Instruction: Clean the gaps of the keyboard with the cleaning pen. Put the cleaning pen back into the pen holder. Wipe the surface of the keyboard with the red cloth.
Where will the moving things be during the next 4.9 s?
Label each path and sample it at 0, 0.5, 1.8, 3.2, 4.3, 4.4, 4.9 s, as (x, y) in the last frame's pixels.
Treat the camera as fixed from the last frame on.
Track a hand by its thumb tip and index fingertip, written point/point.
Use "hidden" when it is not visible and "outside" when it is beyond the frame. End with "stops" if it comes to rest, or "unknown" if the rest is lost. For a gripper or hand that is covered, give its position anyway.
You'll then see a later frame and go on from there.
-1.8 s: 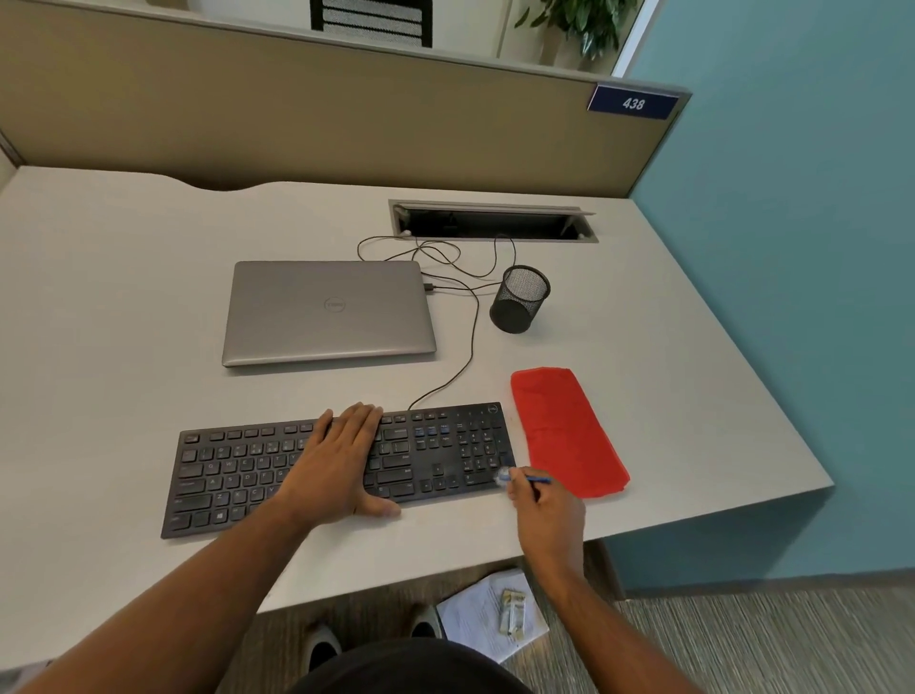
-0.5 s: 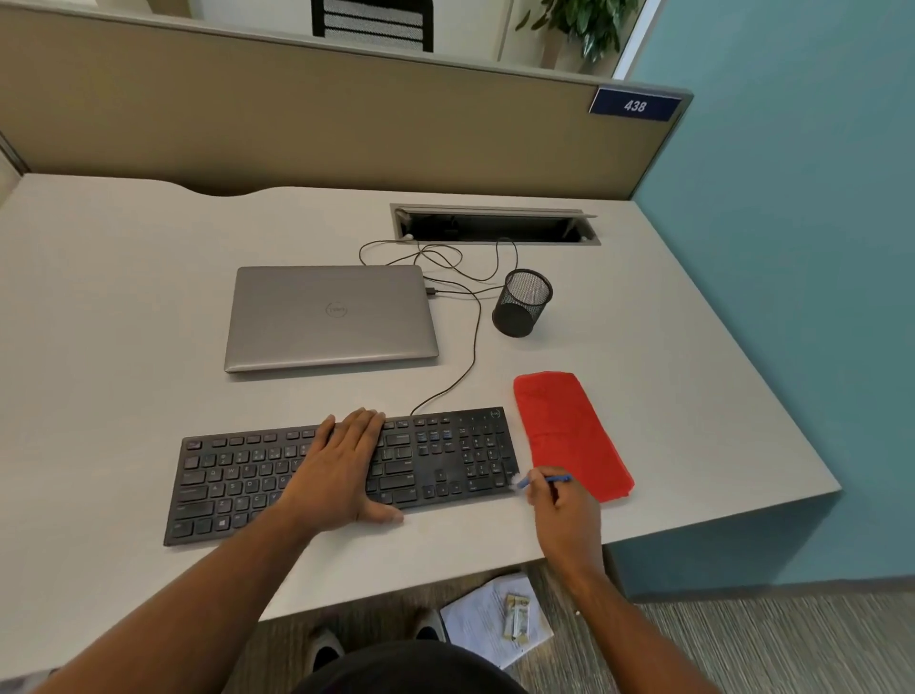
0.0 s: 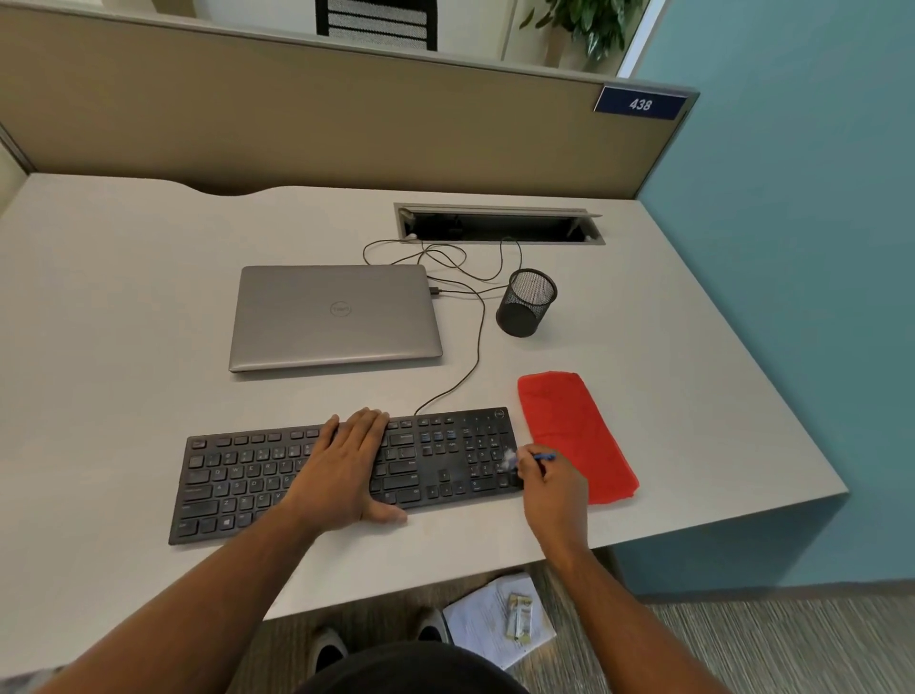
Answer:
blue cleaning pen: (530, 458) (530, 441) (511, 443) (497, 357) stops
red cloth: (576, 435) (576, 435) (576, 435) (573, 435) (417, 464) (453, 456) (409, 466)
left hand: (411, 512)/(383, 409) (412, 511)/(382, 410) (413, 513)/(383, 408) (413, 509)/(381, 406) (348, 518)/(326, 414) (342, 520)/(321, 413) (210, 556)/(190, 430)
right hand: (523, 451)/(510, 457) (527, 437)/(520, 459) (500, 445)/(496, 428) (540, 418)/(580, 388) (380, 453)/(385, 403) (430, 443)/(429, 396) (385, 453)/(392, 409)

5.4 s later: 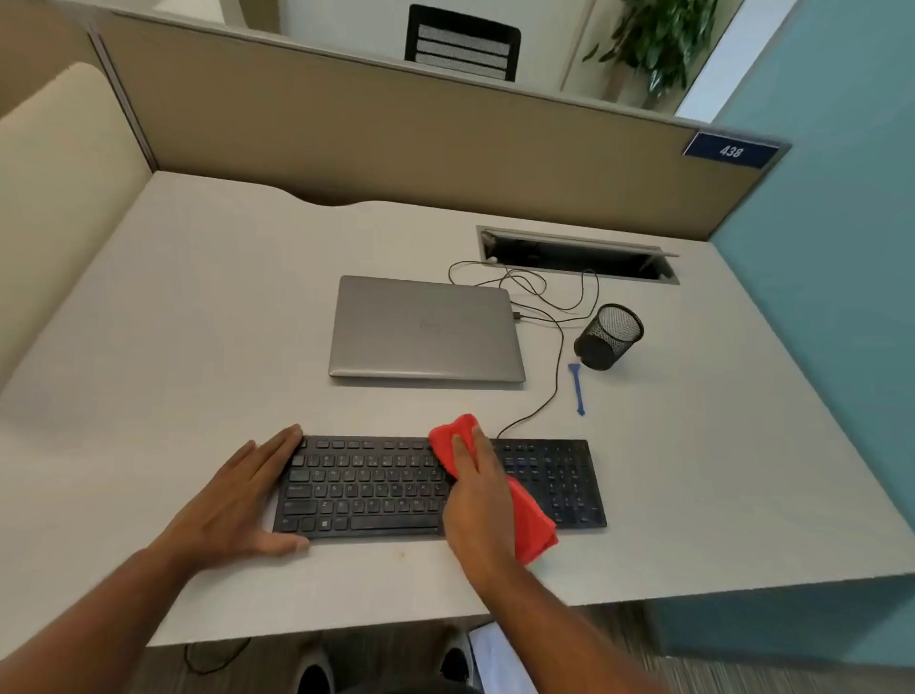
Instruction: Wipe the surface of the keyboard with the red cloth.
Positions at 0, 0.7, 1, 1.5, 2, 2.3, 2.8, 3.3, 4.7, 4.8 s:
red cloth: (493, 491) (542, 499) (585, 494) (585, 494) (534, 556) (519, 549) (526, 501) (511, 521) (419, 465) (395, 472)
right hand: (460, 481)/(463, 425) (508, 472)/(500, 446) (588, 473)/(582, 442) (582, 455)/(577, 437) (533, 514)/(537, 500) (522, 516)/(530, 493) (520, 489)/(518, 471) (497, 513)/(501, 505) (418, 440)/(417, 413) (395, 459)/(395, 413)

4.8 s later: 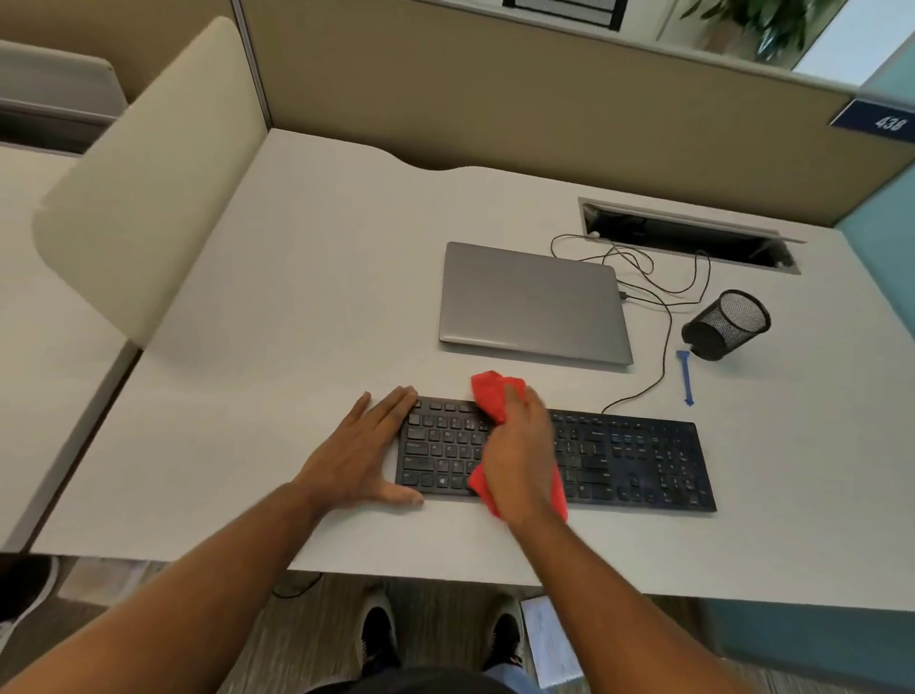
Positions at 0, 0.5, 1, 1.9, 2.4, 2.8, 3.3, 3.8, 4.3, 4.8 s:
red cloth: (508, 441) (460, 435) (462, 437) (447, 432) (465, 479) (502, 450) (581, 449) (559, 444) (600, 459) (617, 462)
right hand: (506, 427)/(507, 383) (422, 400)/(429, 387) (426, 400)/(420, 389) (414, 419)/(415, 390) (468, 471)/(449, 472) (497, 436)/(493, 387) (564, 420)/(558, 403) (546, 447)/(537, 414) (602, 456)/(592, 423) (614, 467)/(609, 424)

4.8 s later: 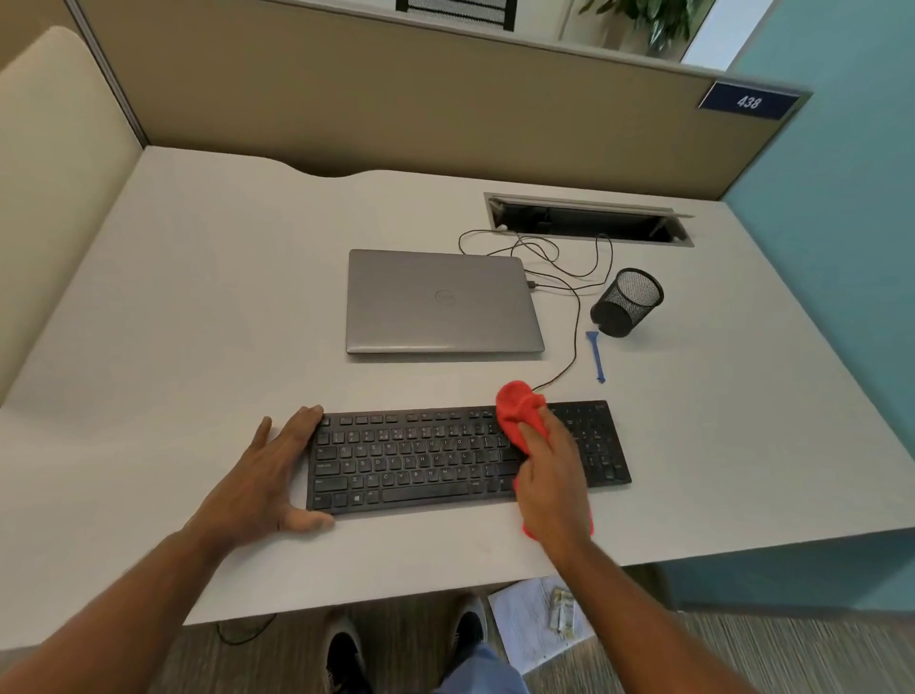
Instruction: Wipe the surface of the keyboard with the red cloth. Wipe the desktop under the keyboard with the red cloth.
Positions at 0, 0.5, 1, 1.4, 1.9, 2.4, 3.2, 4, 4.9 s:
red cloth: (533, 449) (548, 468) (535, 481) (539, 502) (590, 511) (606, 494) (543, 456) (337, 586) (451, 510)
black keyboard: (470, 455) (470, 455) (470, 455) (470, 455) (470, 455) (470, 455) (470, 455) (489, 432) (514, 332)
left hand: (342, 516)/(318, 405) (342, 516)/(317, 404) (343, 517)/(319, 405) (341, 518)/(319, 405) (340, 518)/(318, 404) (338, 520)/(320, 405) (346, 521)/(329, 404) (377, 479)/(403, 374) (390, 380)/(412, 290)
right hand: (532, 455)/(522, 413) (534, 475)/(534, 433) (527, 491)/(519, 450) (532, 516)/(522, 475) (594, 513)/(590, 477) (619, 491)/(611, 461) (541, 455)/(537, 410) (326, 604)/(316, 556) (442, 493)/(417, 462)

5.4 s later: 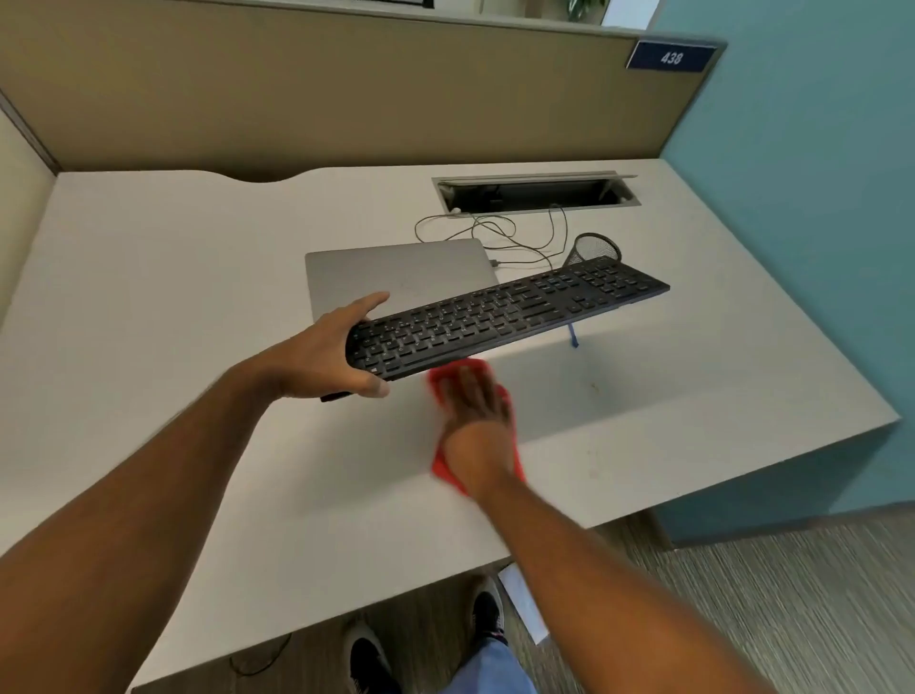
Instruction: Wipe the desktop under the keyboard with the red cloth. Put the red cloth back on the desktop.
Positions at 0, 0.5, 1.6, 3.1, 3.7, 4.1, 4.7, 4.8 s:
red cloth: (473, 424) (519, 406) (671, 474) (759, 525) (666, 399) (679, 395) (678, 383) (678, 383)
black keyboard: (497, 319) (508, 324) (499, 403) (473, 416) (467, 425) stops
left hand: (388, 390)/(392, 298) (410, 396)/(413, 308) (407, 470)/(416, 375) (459, 467)/(465, 367) (455, 473)/(463, 373) (467, 473)/(443, 372) (479, 470)/(445, 374) (487, 450)/(445, 370)
right hand: (446, 448)/(448, 370) (495, 397)/(500, 360) (678, 489)/(677, 438) (776, 531)/(789, 478) (659, 379)/(652, 349) (634, 389)/(640, 347) (593, 374)/(597, 351) (589, 351)/(593, 344)

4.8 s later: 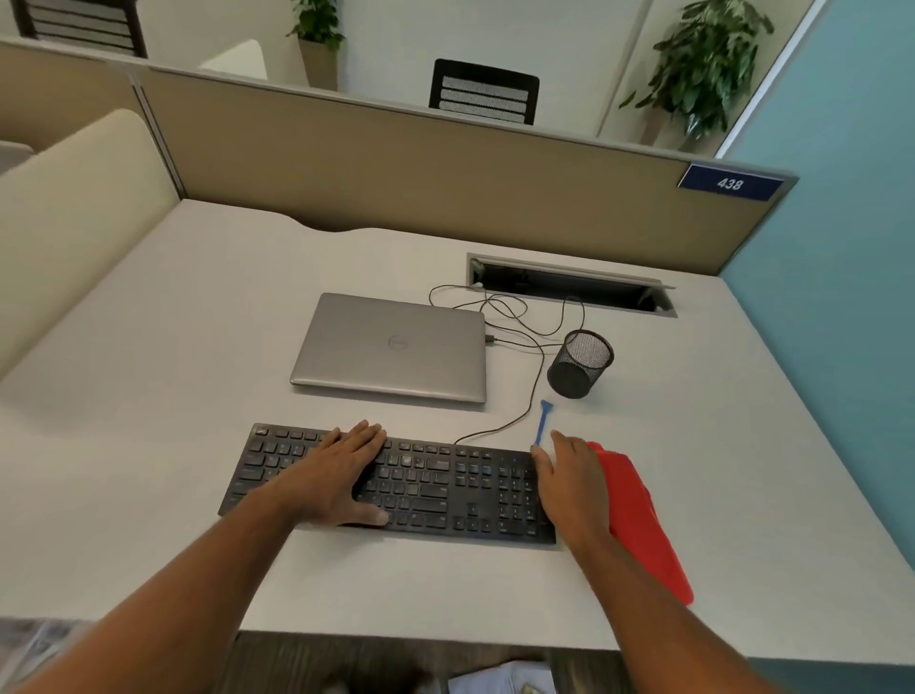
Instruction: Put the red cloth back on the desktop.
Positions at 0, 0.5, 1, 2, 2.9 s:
blue cleaning pen: (542, 425) (536, 421) (602, 353) (585, 349) hidden
left hand: (392, 514)/(386, 423) (424, 465)/(417, 421) (504, 404)/(514, 369) (560, 396)/(582, 348) (529, 387)/(552, 341)
right hand: (540, 447)/(552, 442) (538, 439)/(543, 444) (634, 376)/(628, 372) (586, 352)/(596, 336) (564, 371)/(572, 345)

